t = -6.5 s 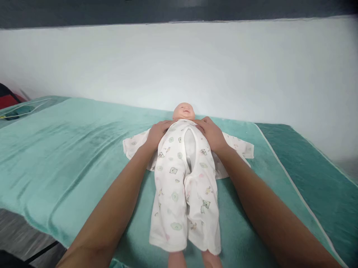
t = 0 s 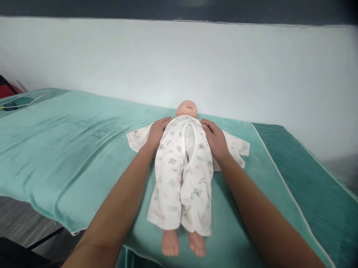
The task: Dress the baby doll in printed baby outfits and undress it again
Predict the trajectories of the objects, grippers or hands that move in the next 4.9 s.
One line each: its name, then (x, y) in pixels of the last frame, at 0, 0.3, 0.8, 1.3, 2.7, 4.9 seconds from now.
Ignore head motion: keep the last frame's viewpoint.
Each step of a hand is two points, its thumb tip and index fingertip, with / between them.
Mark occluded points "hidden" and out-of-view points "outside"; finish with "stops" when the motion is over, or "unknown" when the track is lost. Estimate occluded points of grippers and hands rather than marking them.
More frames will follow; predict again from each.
white printed baby pants: (183, 171) (183, 167) (184, 173) (179, 184) (186, 178) (179, 188)
left hand: (171, 128)/(175, 121) (166, 140)/(168, 128) (159, 141)/(163, 137) (157, 140)/(162, 139) (157, 141)/(162, 140) (160, 170)/(157, 176)
right hand: (204, 125)/(199, 122) (198, 214)/(195, 198) (177, 234)/(170, 223) outside (218, 190)/(211, 176) unknown

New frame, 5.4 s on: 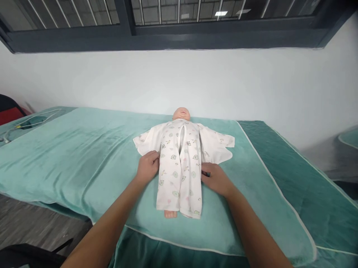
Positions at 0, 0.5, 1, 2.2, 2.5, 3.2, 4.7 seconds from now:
white printed baby shirt: (183, 131) (182, 133) (181, 135) (178, 135) stops
left hand: (156, 159)/(159, 165) (142, 149)/(140, 145) (144, 147)/(143, 147) (161, 129)/(166, 135) (188, 144)/(191, 147) (177, 117)/(181, 117) (180, 116)/(179, 115)
right hand: (199, 173)/(203, 181) (219, 149)/(222, 147) unknown

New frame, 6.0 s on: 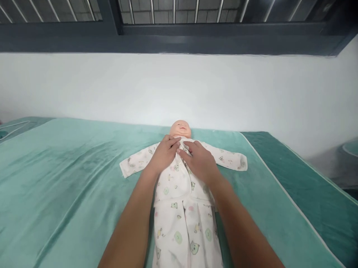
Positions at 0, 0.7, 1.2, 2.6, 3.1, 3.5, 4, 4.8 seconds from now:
left hand: (179, 142)/(184, 140) (179, 141)/(182, 143) (182, 148)/(181, 151) (184, 147)/(184, 146) (184, 149)/(186, 149) (185, 147)/(180, 159) (186, 167)/(183, 166) (188, 163)/(185, 165)
right hand: (180, 152)/(182, 149) (183, 155)/(188, 151) (187, 148)/(188, 151) (184, 157)/(185, 151) (191, 159)/(196, 164) (192, 161)/(200, 159) (197, 172)/(206, 169) (187, 160)/(196, 170)

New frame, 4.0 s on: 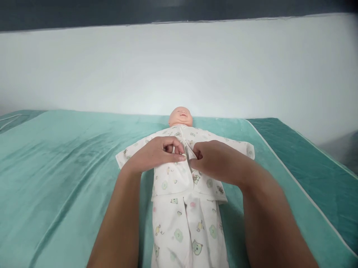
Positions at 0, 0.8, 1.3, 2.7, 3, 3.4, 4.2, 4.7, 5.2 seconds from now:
left hand: (186, 158)/(183, 157) (188, 154)/(185, 156) (188, 158)/(185, 161) (185, 162)/(179, 157) (187, 163)/(178, 158) (190, 160)/(180, 158) (183, 162)/(183, 156) (183, 166)/(184, 162) (178, 134)/(184, 130)
right hand: (199, 163)/(209, 160) (186, 150)/(197, 161) (186, 151)/(198, 162) (185, 160)/(189, 164) (185, 165)/(188, 164) (187, 167)/(188, 164) (187, 168)/(190, 159) (187, 164)/(189, 159) (182, 161)/(184, 156)

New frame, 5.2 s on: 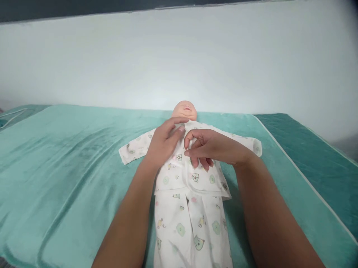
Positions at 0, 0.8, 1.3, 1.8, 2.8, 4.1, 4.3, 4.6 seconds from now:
white printed baby pants: (191, 225) (191, 225) (191, 225) (191, 225) (191, 225) (191, 225) (191, 225) (192, 217)
white printed baby shirt: (189, 160) (189, 160) (188, 158) (188, 158) (188, 155) (190, 178) stops
left hand: (182, 128)/(188, 124) (183, 129)/(187, 122) (182, 130)/(187, 121) (171, 130)/(177, 124) (117, 155)/(120, 139) (124, 184)/(130, 175) (124, 183)/(129, 175) (122, 177)/(129, 173)
right hand: (186, 155)/(187, 150) (183, 150)/(185, 149) (192, 126)/(186, 127) (198, 128)/(191, 123) (259, 154)/(255, 148) unknown

